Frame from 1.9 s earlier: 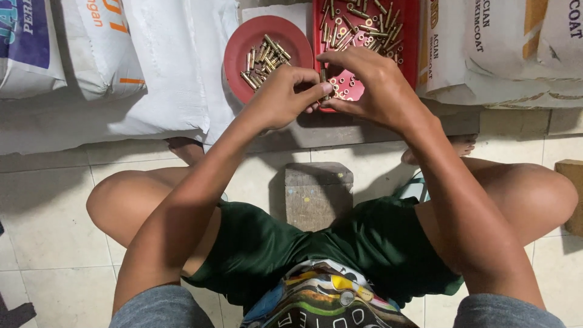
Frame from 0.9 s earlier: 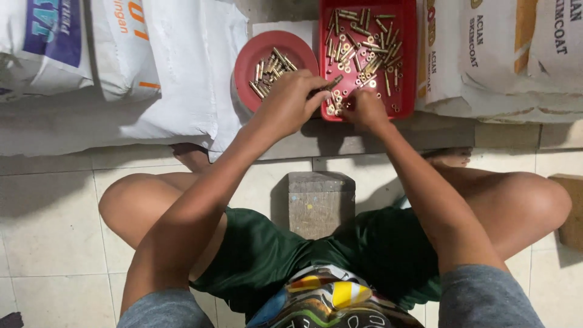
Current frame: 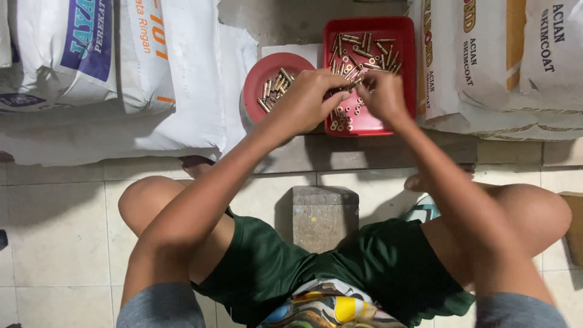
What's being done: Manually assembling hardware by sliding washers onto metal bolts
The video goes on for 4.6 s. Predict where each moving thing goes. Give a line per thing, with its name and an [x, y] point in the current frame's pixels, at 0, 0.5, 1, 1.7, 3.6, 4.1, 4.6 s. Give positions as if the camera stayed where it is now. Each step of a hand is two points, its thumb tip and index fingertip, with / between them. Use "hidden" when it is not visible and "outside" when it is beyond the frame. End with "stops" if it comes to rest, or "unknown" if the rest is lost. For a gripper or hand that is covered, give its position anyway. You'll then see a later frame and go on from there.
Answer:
brass sleeve anchor bolt: [349, 86] [337, 81] [334, 86] [335, 80] [325, 68] [323, 73] [319, 77]
small brass washer: hidden [350, 67] [343, 78] [340, 73] hidden hidden hidden
left hand: [343, 97]/[348, 89] [327, 88]/[332, 83] [331, 97]/[335, 91] [329, 93]/[337, 86] [320, 78]/[322, 72] [320, 80]/[322, 75] [314, 87]/[317, 79]
right hand: [360, 89]/[358, 83] [359, 70]/[354, 58] [350, 79]/[344, 71] [351, 68]/[346, 52] [350, 324]/outside unknown

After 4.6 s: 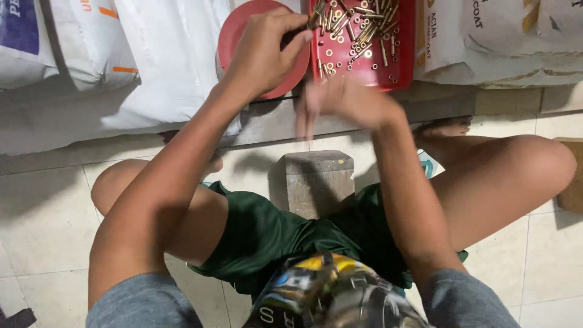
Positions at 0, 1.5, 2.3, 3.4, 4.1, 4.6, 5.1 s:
brass sleeve anchor bolt: [313, 20] [318, 45] [330, 11] [340, 29] [344, 35] [350, 34] [347, 43]
small brass washer: hidden [325, 44] [336, 9] [347, 25] [352, 31] [357, 32] hidden
small brass hex nut: hidden hidden outside [353, 21] [358, 28] [364, 29] hidden
left hand: [308, 33]/[311, 23] [304, 53]/[309, 45] [316, 29]/[326, 13] [324, 43]/[337, 25] [330, 48]/[339, 34] [332, 50]/[345, 35] [330, 55]/[342, 43]
right hand: [325, 113]/[324, 119] [336, 83]/[335, 76] outside [364, 32]/[357, 6] [372, 38]/[359, 14] [381, 34]/outside [381, 52]/[368, 22]

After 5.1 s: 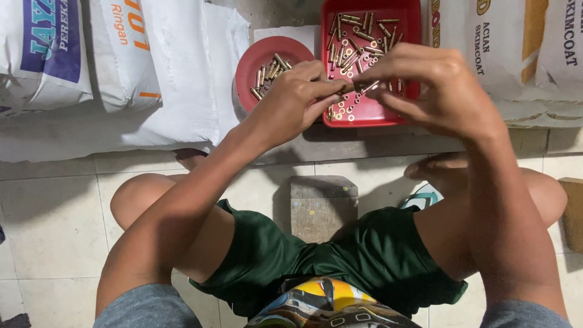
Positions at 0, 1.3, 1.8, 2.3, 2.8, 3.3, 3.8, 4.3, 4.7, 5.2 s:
brass sleeve anchor bolt: [348, 87] [355, 93] [358, 106] [351, 47] [339, 71] [345, 63] [344, 64] [339, 84] [338, 76] [341, 76]
small brass washer: hidden hidden hidden [370, 49] [356, 72] [363, 63] [355, 64] [350, 87] [356, 75] [357, 75]
small brass hex nut: hidden hidden hidden [373, 50] [361, 72] [367, 63] [359, 64] [354, 86] [359, 75] [362, 75]
left hand: [333, 98]/[344, 88] [349, 112]/[365, 109] [353, 127]/[364, 125] [325, 63]/[335, 32] [322, 56]/[331, 92] [334, 71]/[340, 55] [322, 61]/[335, 57] [325, 66]/[319, 107] [333, 83]/[334, 72] [318, 62]/[338, 83]
right hand: [378, 97]/[366, 73] [364, 71]/[369, 87] [371, 90]/[367, 84] [375, 58]/[370, 45] [368, 83]/[364, 62] [367, 71]/[368, 69] [355, 81]/[352, 58] [359, 96]/[350, 76] [358, 86]/[359, 78] [359, 90]/[358, 66]

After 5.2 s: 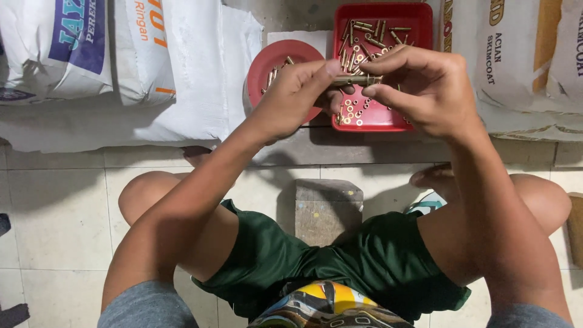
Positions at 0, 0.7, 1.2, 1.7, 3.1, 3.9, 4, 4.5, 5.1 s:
brass sleeve anchor bolt: [353, 80] [351, 74] [311, 81] hidden hidden hidden hidden hidden hidden
brass sleeve anchor bolt: hidden hidden hidden hidden hidden [387, 59] [386, 58] [383, 41] [377, 64]
left hand: [333, 66]/[350, 87] [336, 80]/[341, 71] [303, 86]/[308, 75] [307, 58]/[289, 12] [360, 104]/[368, 96] [378, 75]/[384, 68] [377, 75]/[385, 65] [358, 42]/[365, 35] [372, 52]/[381, 50]
right hand: [370, 95]/[370, 71] [366, 77]/[364, 76] [326, 77]/[316, 75] [382, 23]/[383, 7] [376, 103]/[376, 95] [398, 48]/[397, 37] [400, 53]/[396, 42] [412, 48]/[409, 41] [383, 82]/[391, 33]

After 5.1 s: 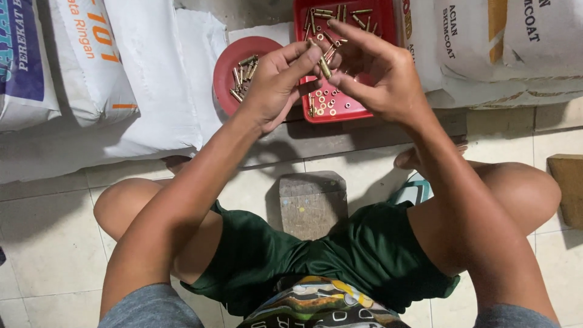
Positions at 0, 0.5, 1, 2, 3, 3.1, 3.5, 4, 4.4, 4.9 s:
brass sleeve anchor bolt: [323, 66] [330, 66] [318, 84] [320, 92] [321, 74] [321, 74] [317, 72] [304, 86] [298, 82] [311, 74]
small brass washer: hidden hidden hidden hidden [330, 65] [329, 65] [322, 69] [312, 85] [305, 80] [319, 70]
left hand: [314, 55]/[327, 49] [330, 84]/[331, 97] [311, 98]/[315, 94] [310, 103]/[313, 98] [319, 85]/[321, 78] [318, 85]/[318, 80] [312, 83]/[315, 71] [289, 91]/[293, 86] [286, 91]/[287, 86] [301, 85]/[309, 77]
right hand: [333, 82]/[330, 32] [337, 89]/[327, 44] [337, 93]/[334, 85] [331, 102]/[329, 97] [337, 67]/[333, 61] [334, 71]/[330, 60] [344, 54]/[342, 49] [338, 103]/[340, 91] [341, 81]/[342, 77] [333, 76]/[330, 60]

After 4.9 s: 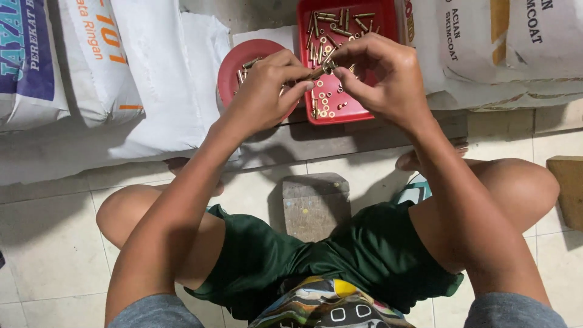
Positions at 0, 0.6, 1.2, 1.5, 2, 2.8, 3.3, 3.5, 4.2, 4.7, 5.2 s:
brass sleeve anchor bolt: [318, 73] [322, 78] [322, 78] [323, 77] [324, 75] [329, 75] [324, 57] [327, 46] [340, 47] [344, 48] [345, 49]
small brass washer: [325, 69] [330, 73] [331, 73] [330, 72] hidden hidden hidden hidden [358, 36] [361, 42] [362, 44]
small brass hex nut: [331, 67] [335, 71] [336, 71] [336, 69] [336, 68] hidden hidden hidden [360, 33] [364, 41] [365, 43]
left hand: [308, 84]/[316, 76] [311, 89]/[316, 81] [313, 89]/[320, 81] [315, 87]/[322, 77] [314, 86]/[320, 75] [320, 85]/[324, 74] [318, 65]/[325, 44] [309, 53]/[321, 25] [322, 67]/[327, 47] [325, 63]/[329, 45] [327, 63]/[331, 43]
right hand: [340, 75]/[338, 60] [349, 82]/[341, 65] [348, 80]/[339, 62] [342, 75]/[348, 60] [339, 73]/[342, 65] [346, 71]/[349, 63] [342, 61]/[336, 46] [352, 51]/[340, 38] [364, 34]/[357, 17] [367, 47]/[356, 24] [369, 49]/[366, 33]

